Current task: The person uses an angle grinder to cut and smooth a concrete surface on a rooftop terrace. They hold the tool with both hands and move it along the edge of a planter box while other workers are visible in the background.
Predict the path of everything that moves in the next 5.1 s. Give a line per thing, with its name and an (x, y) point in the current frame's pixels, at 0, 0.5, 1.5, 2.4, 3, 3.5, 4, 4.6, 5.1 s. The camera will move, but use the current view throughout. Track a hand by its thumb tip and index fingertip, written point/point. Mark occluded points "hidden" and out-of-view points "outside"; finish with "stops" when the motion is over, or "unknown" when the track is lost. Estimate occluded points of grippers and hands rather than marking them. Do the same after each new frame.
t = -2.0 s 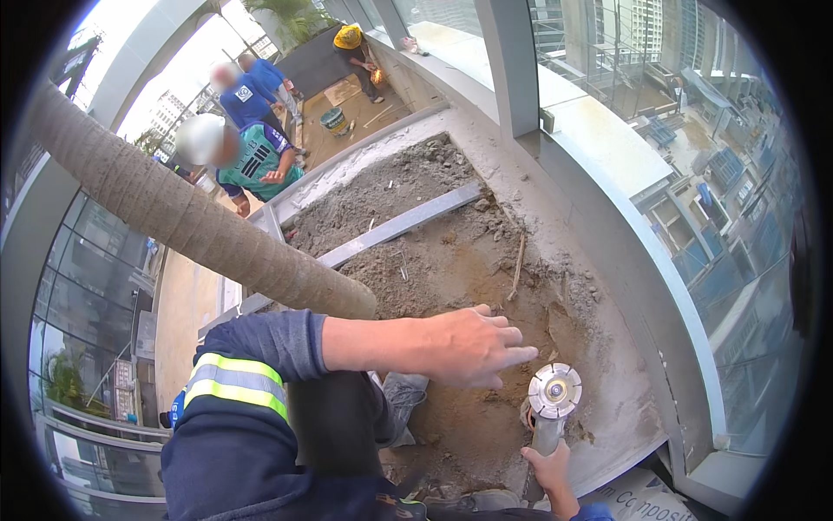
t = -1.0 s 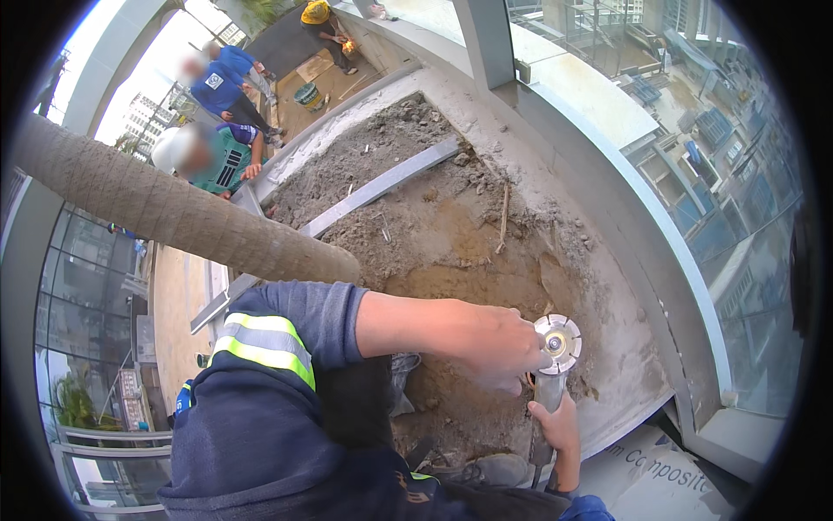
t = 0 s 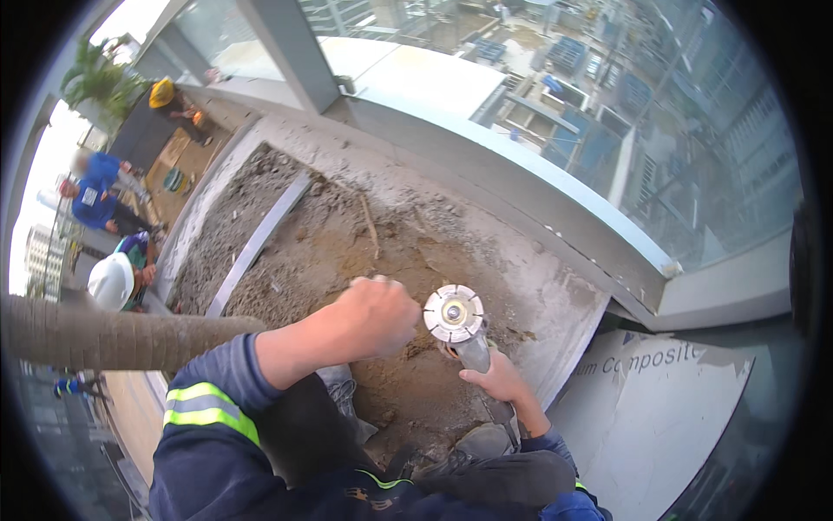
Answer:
left hand: (405, 336)/(386, 314) (417, 370)/(438, 313) (434, 370)/(434, 336) (239, 433)/(227, 420) (178, 500)/(181, 510) (65, 330)/(60, 349) (68, 328)/(60, 341) (69, 331)/(63, 348) (70, 311)/(67, 337)

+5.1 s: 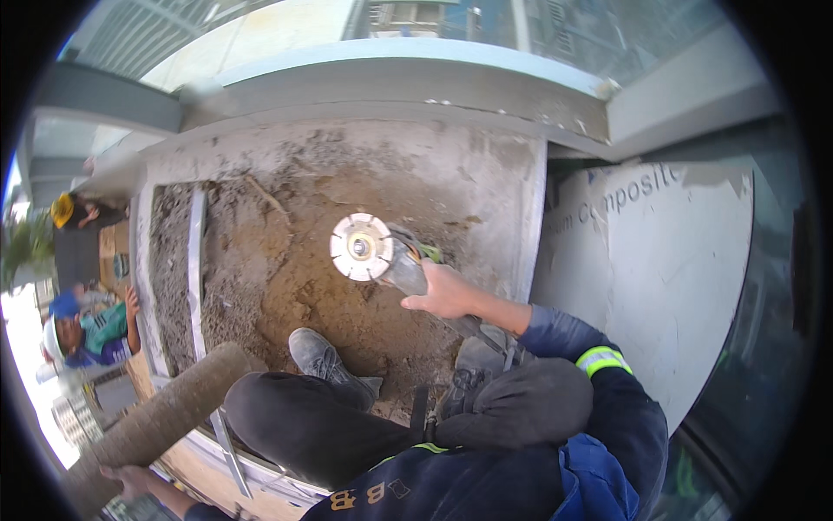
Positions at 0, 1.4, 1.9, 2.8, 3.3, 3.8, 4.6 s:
grey angle grinder with cutting disc: (405, 272) (419, 267) (422, 262) (423, 334) (210, 272) (296, 467) (355, 514)
left hand: (91, 451)/(106, 471) (102, 468)/(106, 479) (104, 464)/(109, 481) outside/(143, 520) outside/(143, 520) (107, 504)/(91, 501) unknown
right hand: (404, 303)/(420, 272) (424, 297)/(421, 277) (429, 291)/(427, 271) (415, 368)/(433, 343) (198, 327)/(220, 283) (274, 487)/(288, 468) outside/(343, 502)

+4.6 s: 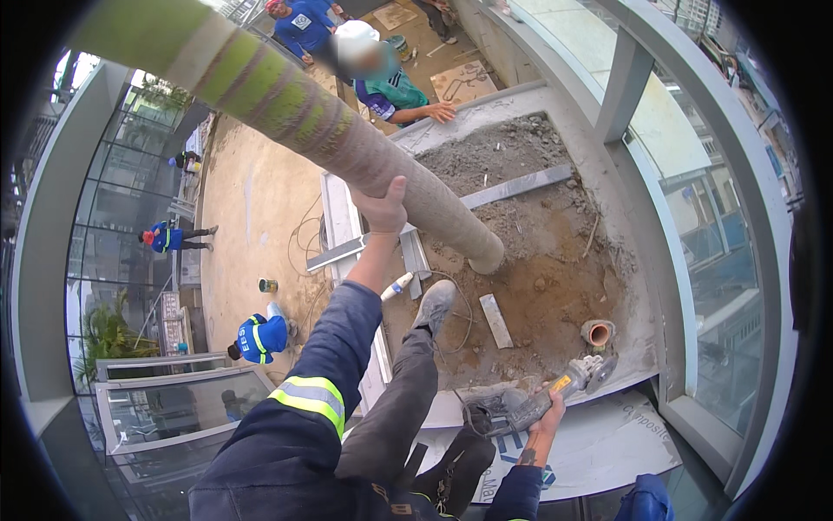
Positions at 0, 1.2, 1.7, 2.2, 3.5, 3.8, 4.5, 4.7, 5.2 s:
grey angle grinder with cutting disc: (557, 391) (503, 475) (490, 439) hidden (470, 505) (431, 450) (412, 433) (405, 440) (399, 431)
left hand: (399, 176)/(361, 155) outside unknown
right hand: (552, 391)/(547, 383) (509, 483)/(516, 449) (503, 449)/(510, 415) (431, 461)/(466, 430) (458, 505)/(480, 476) (409, 438)/(429, 406) (402, 437)/(419, 410) (394, 438)/(411, 411) (390, 430)/(403, 404)

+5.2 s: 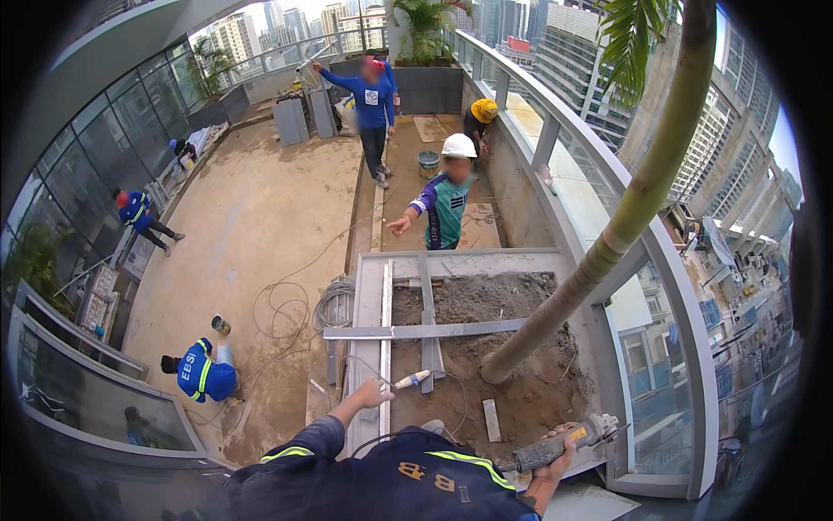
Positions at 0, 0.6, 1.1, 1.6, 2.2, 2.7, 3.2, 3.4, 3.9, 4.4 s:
grey angle grinder with cutting disc: (568, 442) (577, 425) (586, 442) (590, 458) (585, 465) (584, 462) (583, 459) (583, 458) (578, 451) (561, 464)
left hand: (390, 395)/(376, 382) (360, 386)/(350, 378) (371, 441)/(361, 433) (397, 396)/(389, 388) (394, 395)/(387, 390) (395, 389)/(384, 380) (205, 263)/(222, 264) (120, 212)/(136, 202) (418, 83)/(416, 71) (610, 255)/(592, 223)
right hand: (570, 438)/(565, 428) (574, 423)/(568, 414) (588, 437)/(583, 427) (592, 457)/(586, 446) (586, 462)/(581, 452) (588, 458)/(580, 449) (587, 454)/(580, 445) (588, 454)/(582, 444) (579, 448)/(575, 439) (556, 458)/(553, 451)

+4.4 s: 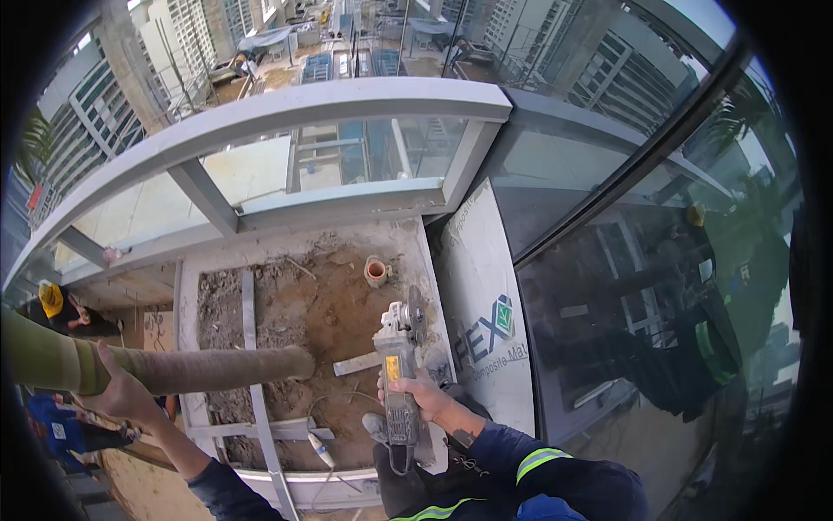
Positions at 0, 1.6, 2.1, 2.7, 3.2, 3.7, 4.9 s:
grey angle grinder with cutting disc: (397, 369) (349, 322) (390, 296) (426, 305) (411, 296) (372, 287) (378, 292)
right hand: (387, 386)/(376, 378) (353, 334)/(350, 333) (394, 304)/(384, 301) (421, 312)/(418, 310) (410, 309)/(403, 299) (374, 290)/(368, 281) (378, 292)/(373, 287)

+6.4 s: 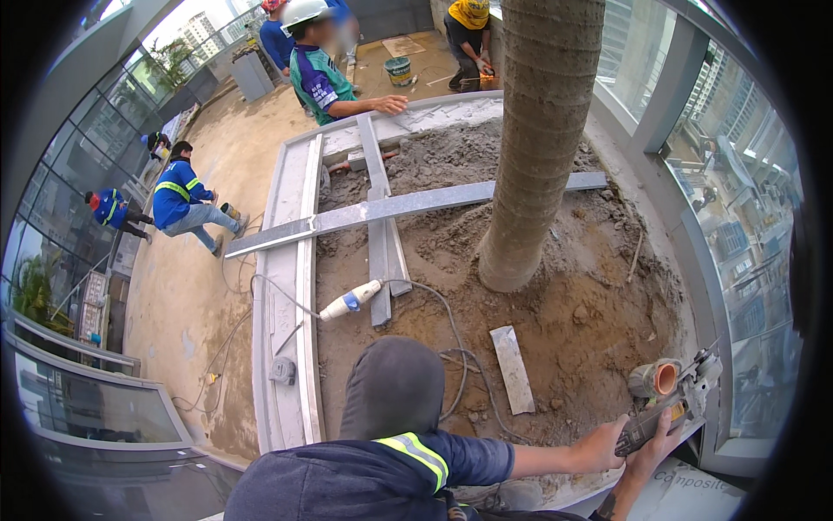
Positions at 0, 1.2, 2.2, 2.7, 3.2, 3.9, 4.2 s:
grey angle grinder with cutting disc: (666, 412) (665, 402) (662, 399) (659, 400) (660, 402) (665, 392) (660, 405)

